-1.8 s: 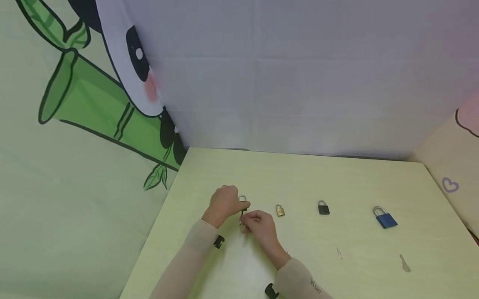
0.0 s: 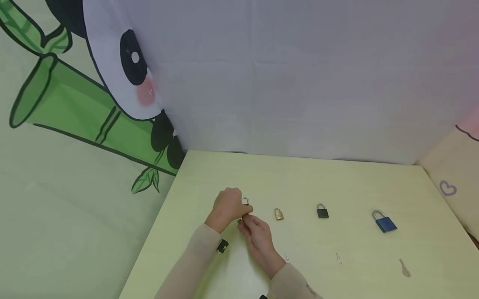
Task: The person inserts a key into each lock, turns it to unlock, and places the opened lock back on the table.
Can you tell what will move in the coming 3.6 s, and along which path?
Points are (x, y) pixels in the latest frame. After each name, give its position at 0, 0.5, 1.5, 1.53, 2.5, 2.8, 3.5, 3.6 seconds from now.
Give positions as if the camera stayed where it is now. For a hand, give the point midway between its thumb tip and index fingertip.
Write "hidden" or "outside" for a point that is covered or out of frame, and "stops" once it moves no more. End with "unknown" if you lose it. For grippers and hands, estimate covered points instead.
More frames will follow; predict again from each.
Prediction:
black padlock with long shackle: (245, 207) (242, 207) (230, 221) (230, 222) (236, 225) (234, 223) stops
left hand: (236, 207) (233, 209) (218, 224) (218, 224) (224, 224) (224, 222) stops
right hand: (235, 215) (232, 216) (236, 228) (238, 228) (241, 229) (239, 233) stops

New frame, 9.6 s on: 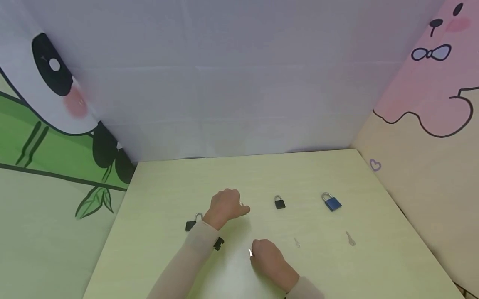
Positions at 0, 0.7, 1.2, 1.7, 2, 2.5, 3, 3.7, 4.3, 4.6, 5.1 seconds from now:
brass padlock: (242, 206) (239, 206) (242, 206) (242, 207) (243, 207) (242, 207) (241, 207) (242, 206) (243, 204) (243, 204) (249, 213)
small silver key: (251, 252) (246, 248) (246, 234) (245, 223) (244, 221) (244, 221) (242, 219) (241, 218) hidden hidden hidden
right hand: (247, 255) (242, 249) (242, 235) (240, 223) (239, 221) (239, 220) (237, 218) (234, 219) (232, 221) (241, 220) (254, 215)

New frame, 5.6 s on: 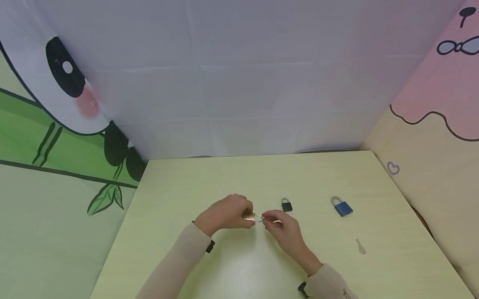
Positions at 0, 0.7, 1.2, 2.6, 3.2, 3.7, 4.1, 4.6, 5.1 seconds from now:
brass padlock: (251, 218) (252, 215) (251, 213) (245, 212) (243, 216) (243, 216) (243, 219) (244, 223) (244, 227)
left hand: (242, 220) (243, 217) (242, 215) (234, 216) (232, 220) (233, 221) (247, 214) (271, 207) (284, 210)
right hand: (257, 219) (255, 223) (256, 223) (262, 222) (265, 223) (269, 224) (276, 227) (289, 229) (303, 234)

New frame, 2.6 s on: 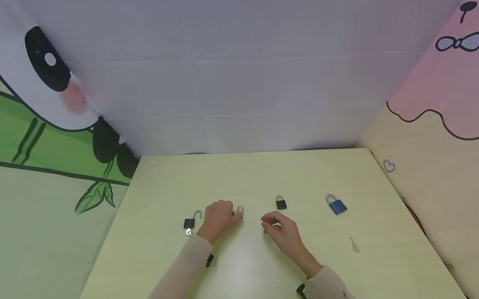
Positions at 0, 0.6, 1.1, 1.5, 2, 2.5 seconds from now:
brass padlock: (239, 211) (237, 215) (237, 215) (237, 218) (237, 222) (237, 226)
left hand: (227, 215) (225, 219) (227, 220) (241, 213) (265, 206) (278, 208)
right hand: (256, 221) (258, 222) (263, 223) (270, 226) (283, 228) (297, 234)

